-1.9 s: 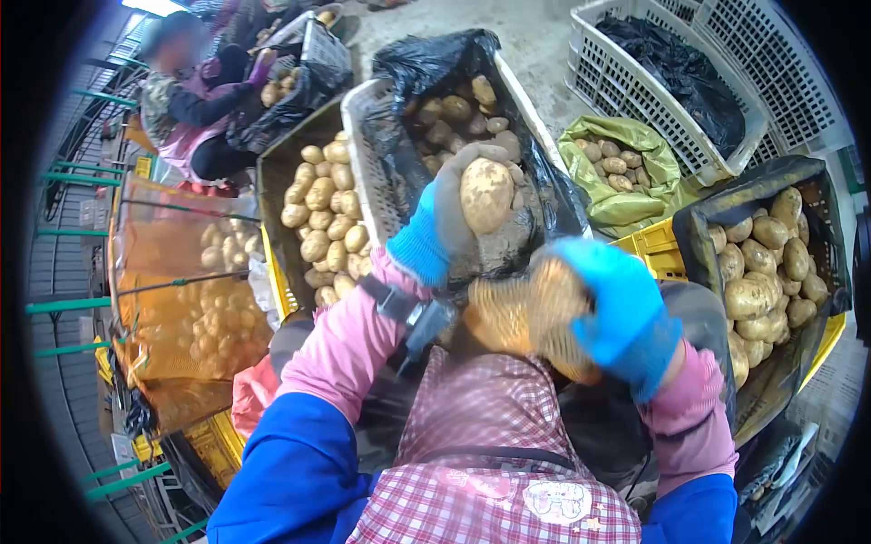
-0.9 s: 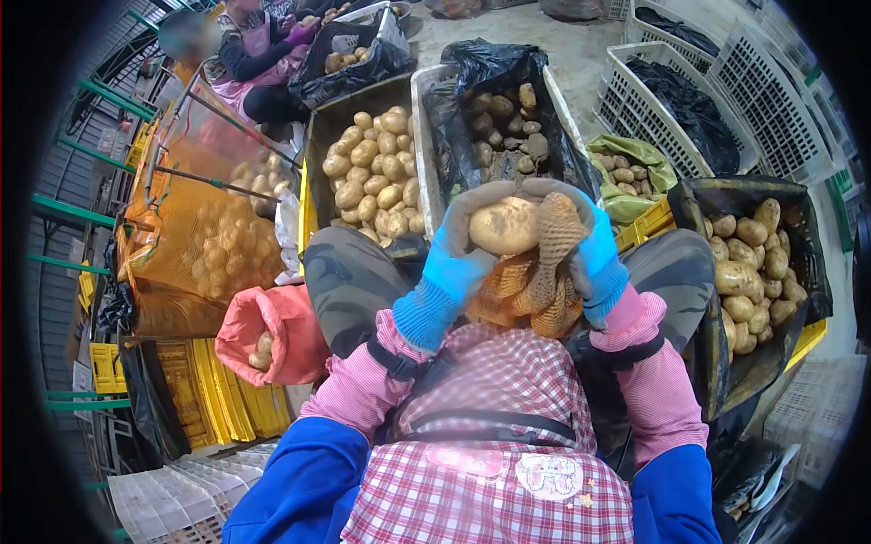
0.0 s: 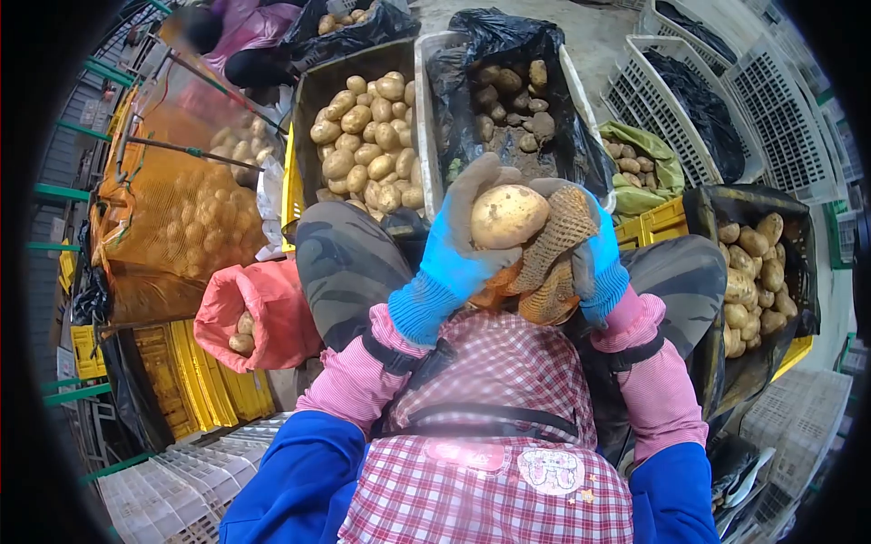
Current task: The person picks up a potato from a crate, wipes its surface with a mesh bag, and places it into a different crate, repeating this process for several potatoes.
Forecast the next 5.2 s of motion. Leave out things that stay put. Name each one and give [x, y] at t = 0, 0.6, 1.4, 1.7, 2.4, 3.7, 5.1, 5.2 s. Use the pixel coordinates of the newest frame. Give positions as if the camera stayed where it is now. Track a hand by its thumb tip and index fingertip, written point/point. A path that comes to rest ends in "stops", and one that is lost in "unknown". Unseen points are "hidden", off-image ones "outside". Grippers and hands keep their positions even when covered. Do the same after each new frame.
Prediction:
large oblong potato: hidden hidden hidden [494, 75] [556, 81] [513, 193] [512, 237] [516, 228]
orange mesh wiping bag: [550, 258] [512, 265] [607, 163] [628, 184] [605, 186] [558, 237] [544, 246] [553, 238]
left hand: [523, 257]/[489, 161] [130, 51]/[144, 37] [510, 88]/[499, 65] [502, 84]/[481, 71] [528, 54]/[567, 75] [515, 233]/[507, 165] [504, 217]/[505, 200] [523, 232]/[517, 209]
right hand: [562, 211]/[547, 187] [562, 223]/[543, 202] [603, 198]/[580, 151] [608, 229]/[585, 169] [620, 186]/[609, 144] [580, 182]/[564, 165] [529, 239]/[541, 196] [538, 227]/[551, 192]

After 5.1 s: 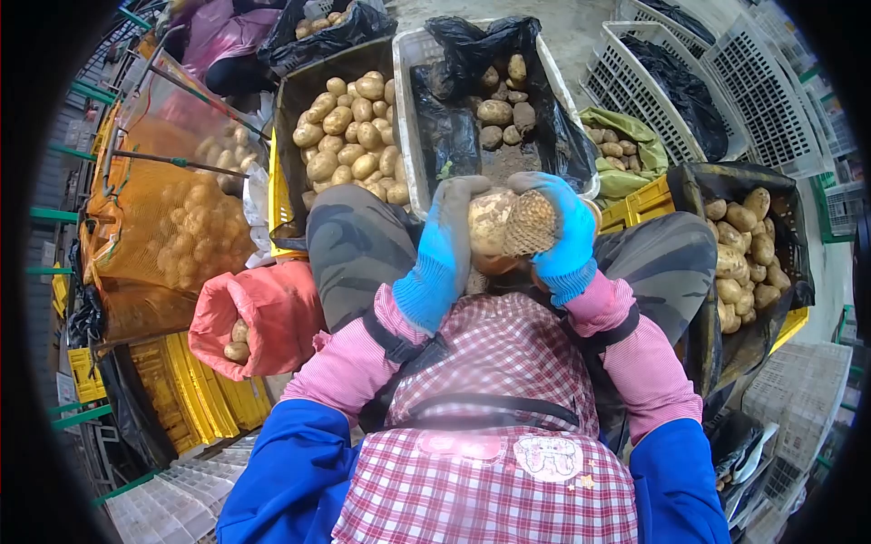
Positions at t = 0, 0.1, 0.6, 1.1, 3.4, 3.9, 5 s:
large oblong potato: [498, 222] [501, 213] [497, 233] [248, 256] hidden hidden hidden
large oblong potato: hidden hidden hidden hidden [483, 42] [459, 68] [517, 172]
orange mesh wiping bag: [531, 228] [539, 220] [523, 224] [493, 257] [574, 169] [578, 177] [554, 221]
black plastic crate liner: [490, 98] [490, 98] [490, 98] [490, 98] [475, 131] [476, 95] [476, 95]
left hand: [489, 202]/[489, 186] [508, 216]/[501, 194] [509, 253]/[496, 196] [221, 275]/[231, 244] [364, 27]/[358, 22] [455, 95]/[434, 73] [509, 208]/[479, 132]
right hand: [515, 223]/[524, 179] [523, 210]/[533, 175] [521, 209]/[522, 175] [550, 205]/[531, 191] [550, 207]/[536, 188] [544, 209]/[534, 196] [584, 186]/[584, 146]

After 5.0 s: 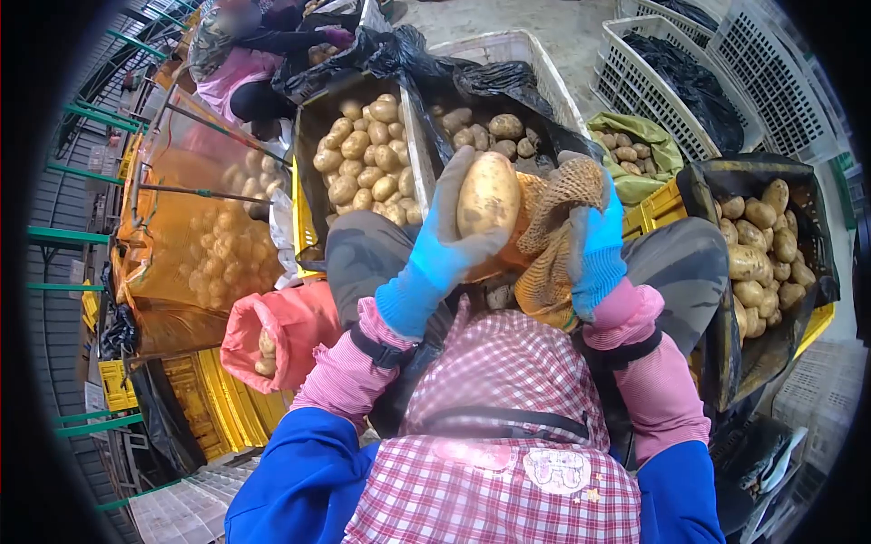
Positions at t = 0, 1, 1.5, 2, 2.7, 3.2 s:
large oblong potato: [489, 199] [474, 224] [519, 291] [449, 230] [476, 235] [501, 223]
orange mesh wiping bag: [551, 238] [524, 236] [494, 235] [506, 256] [519, 243] [522, 273]
left hand: [496, 231]/[468, 156] [494, 230]/[493, 205] [525, 248]/[544, 252] [478, 215]/[478, 207] [479, 222]/[488, 196] [484, 221]/[474, 183]
right hand: [578, 200]/[577, 158] [525, 225]/[530, 172] [551, 211]/[544, 184] [487, 254]/[466, 208] [527, 230]/[520, 181] [536, 208]/[514, 193]

